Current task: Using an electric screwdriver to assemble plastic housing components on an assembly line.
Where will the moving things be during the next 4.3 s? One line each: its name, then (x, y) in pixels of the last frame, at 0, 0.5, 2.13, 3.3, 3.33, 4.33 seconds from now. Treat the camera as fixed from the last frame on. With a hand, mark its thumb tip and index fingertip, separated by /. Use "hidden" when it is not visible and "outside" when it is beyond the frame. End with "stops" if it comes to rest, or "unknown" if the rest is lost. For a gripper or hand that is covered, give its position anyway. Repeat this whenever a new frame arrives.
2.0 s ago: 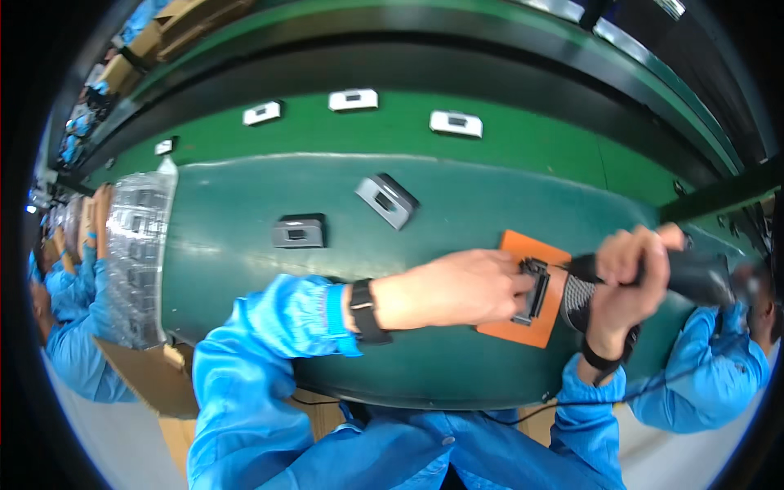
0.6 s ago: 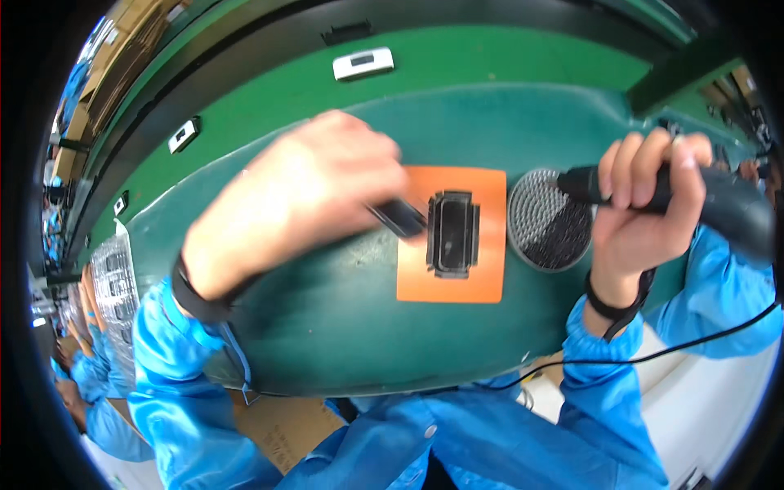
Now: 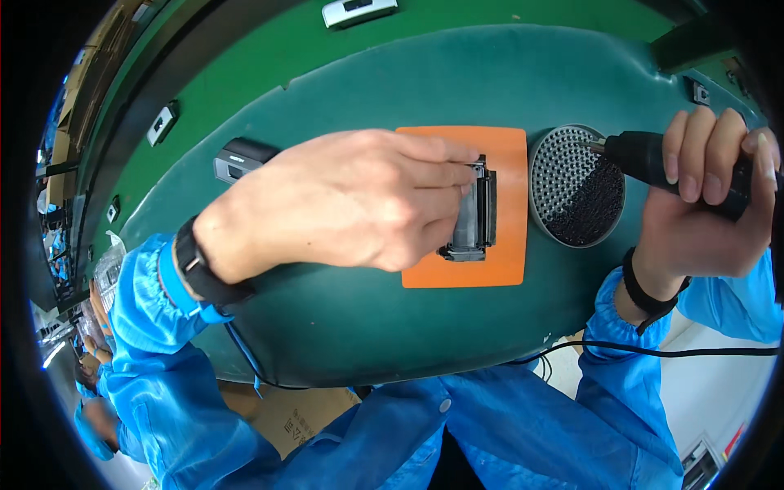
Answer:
black electric screwdriver: (698, 171) (648, 143) (559, 132) (559, 142) (570, 144) (639, 203)
black and silver plastic housing: (467, 208) (458, 207) (486, 201) (492, 199) (494, 199) (485, 185)
left hand: (409, 214)/(437, 201) (429, 299)/(436, 227) (427, 273)/(436, 248) (447, 275)/(446, 247) (451, 276)/(449, 244) (459, 241)/(449, 219)
right hand: (765, 179)/(755, 145) (722, 122)/(680, 92) (660, 57)/(573, 50) (704, 83)/(565, 19) (713, 85)/(577, 16) unknown

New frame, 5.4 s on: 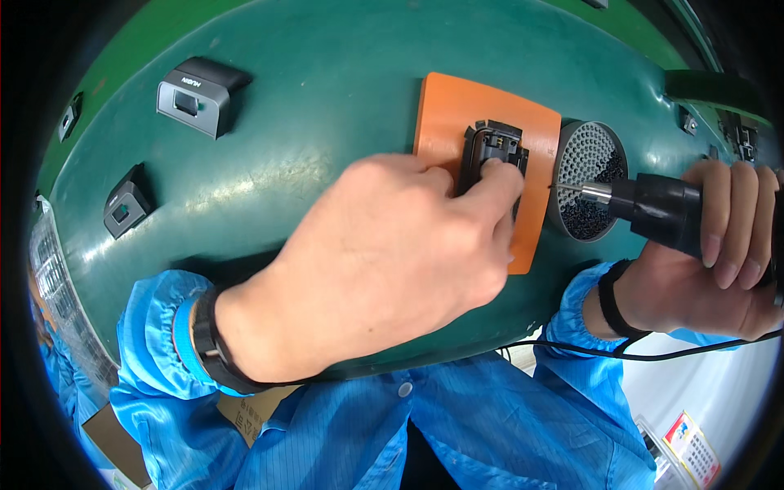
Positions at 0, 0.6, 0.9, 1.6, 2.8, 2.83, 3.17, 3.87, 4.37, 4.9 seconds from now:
black electric screwdriver: (692, 218) (652, 166) (642, 168) (714, 165) hidden hidden hidden (754, 259) (740, 224) (757, 217)
black and silver plastic housing: (492, 165) (493, 173) (497, 175) (499, 174) (584, 197) (584, 197) (584, 197) (584, 197) (495, 190) (498, 189)
left hand: (459, 251)/(471, 207) (424, 275)/(454, 213) (425, 268)/(453, 215) (441, 239)/(472, 183) unknown

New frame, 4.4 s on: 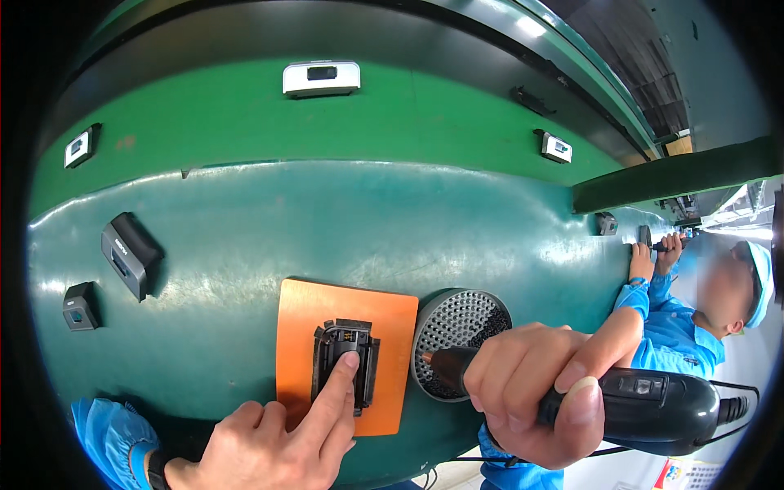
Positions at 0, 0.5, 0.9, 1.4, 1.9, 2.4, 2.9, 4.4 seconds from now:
black electric screwdriver: (594, 394) (626, 378) (525, 461) (395, 475) outside (584, 410) (567, 411) outside
black and silver plastic housing: (344, 365) (344, 366) (337, 368) (333, 367) (334, 366) (322, 370) (329, 366) (340, 357)
left hand: (331, 437)/(342, 389) (317, 424)/(317, 401) (308, 429)/(310, 408) (308, 430)/(302, 414) (295, 441)/(301, 424) (284, 434)/(300, 391) (277, 432)/(297, 385) (281, 411)/(295, 394)
right hand: (589, 382)/(585, 364) (665, 326)/(642, 329) (639, 432)/(594, 418) (440, 467)/(421, 437) (296, 452)/(384, 395) (625, 383)/(600, 383) (586, 394)/(570, 386) outside

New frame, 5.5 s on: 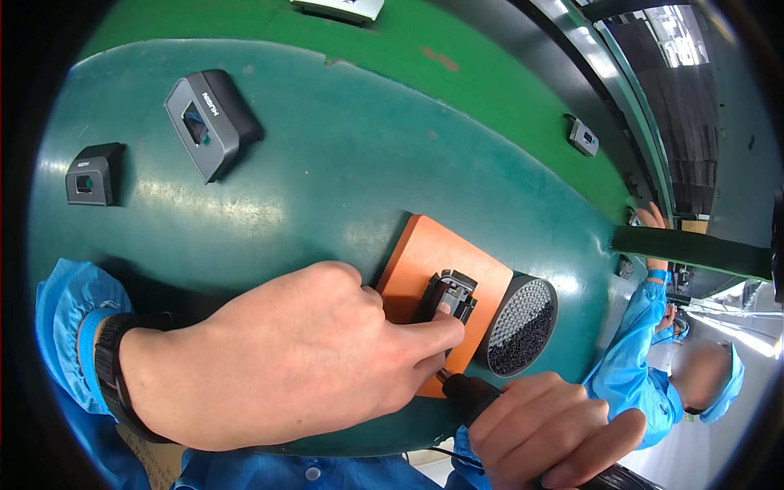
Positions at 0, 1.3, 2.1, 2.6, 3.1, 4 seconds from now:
black electric screwdriver: (557, 447) (628, 386) (630, 414) (581, 441) (577, 420) (536, 480)
black and silver plastic housing: (446, 312) (425, 319) (439, 319) (437, 312) (451, 306) (447, 307)
left hand: (383, 370)/(400, 336) (342, 379)/(394, 333) (354, 389)/(401, 334) (348, 380)/(390, 331) (370, 369)/(402, 330) (368, 375)/(390, 338)
right hand: outside/(584, 472) (651, 374)/(639, 365) (685, 407)/(666, 401) (657, 425)/(629, 424) (651, 412)/(625, 409) outside/(584, 469)

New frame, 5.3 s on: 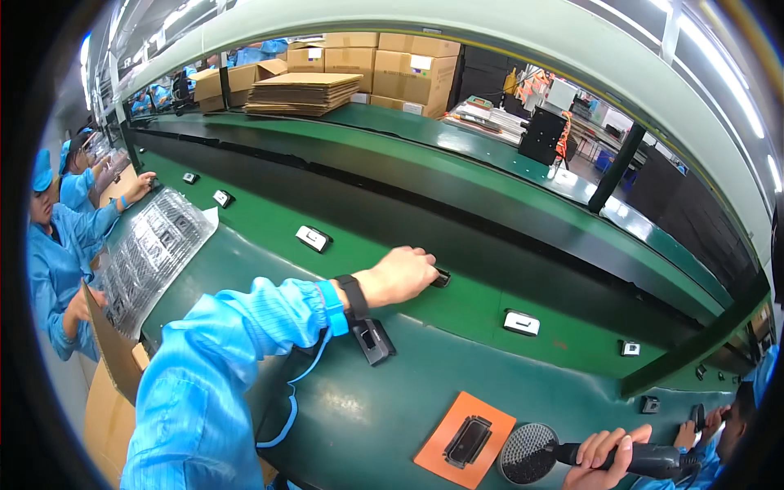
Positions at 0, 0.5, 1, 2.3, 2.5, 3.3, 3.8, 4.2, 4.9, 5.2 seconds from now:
black electric screwdriver: (622, 458) (608, 473) (626, 477) (596, 433) (592, 432) (575, 436) (557, 418) (544, 411) (532, 412) (614, 429)
black and silver plastic housing: (522, 323) (522, 323) (534, 334) (451, 442) (452, 443) (452, 444) (468, 444) (470, 444) (467, 444) (455, 442)
left hand: (420, 278)/(422, 276) (448, 286)/(473, 267) (522, 343)/(528, 324) (429, 459)/(445, 450) (433, 461)/(443, 450) (421, 468)/(437, 446) (437, 459)/(437, 453) (436, 459)/(434, 454) (428, 462)/(435, 453) (417, 466)/(444, 446)
right hand: (632, 438)/(626, 446) (582, 453)/(590, 453) (612, 468)/(617, 463) (611, 416)/(601, 419) (605, 415)/(595, 420) (593, 419)/(582, 424) (596, 394)/(578, 394) (577, 389)/(558, 389) (548, 395)/(538, 395) (641, 406)/(628, 410)

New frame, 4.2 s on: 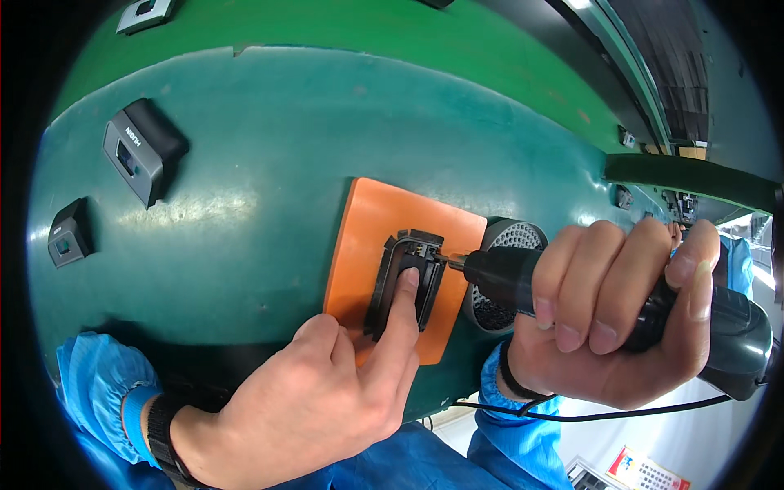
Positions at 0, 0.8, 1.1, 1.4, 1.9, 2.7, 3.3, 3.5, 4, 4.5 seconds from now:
black electric screwdriver: (625, 306) (624, 348) (674, 309) (647, 311) (644, 321) (575, 407) (541, 443) (537, 448) (635, 335) (625, 337)
black and silver plastic housing: (405, 284) (400, 283) (380, 278) (379, 269) (391, 270) (423, 260) (422, 260) (424, 259) (400, 270) (400, 270)
left hand: (358, 356)/(351, 344) (346, 359)/(351, 335) (334, 363)/(361, 316) (323, 363)/(368, 306) (341, 364)/(371, 298) (363, 342)/(380, 315) (360, 342)/(379, 314) (358, 343)/(381, 306) (330, 364)/(381, 297) (339, 373)/(377, 293)
right hand: (711, 278)/(689, 276) (677, 300)/(641, 281) (717, 294)/(700, 288) (677, 291)/(656, 291) (674, 293)/(652, 294) (646, 429)/(639, 396) outside/(588, 458) outside/(563, 471) (685, 324)/(669, 316) (674, 319)/(653, 316)

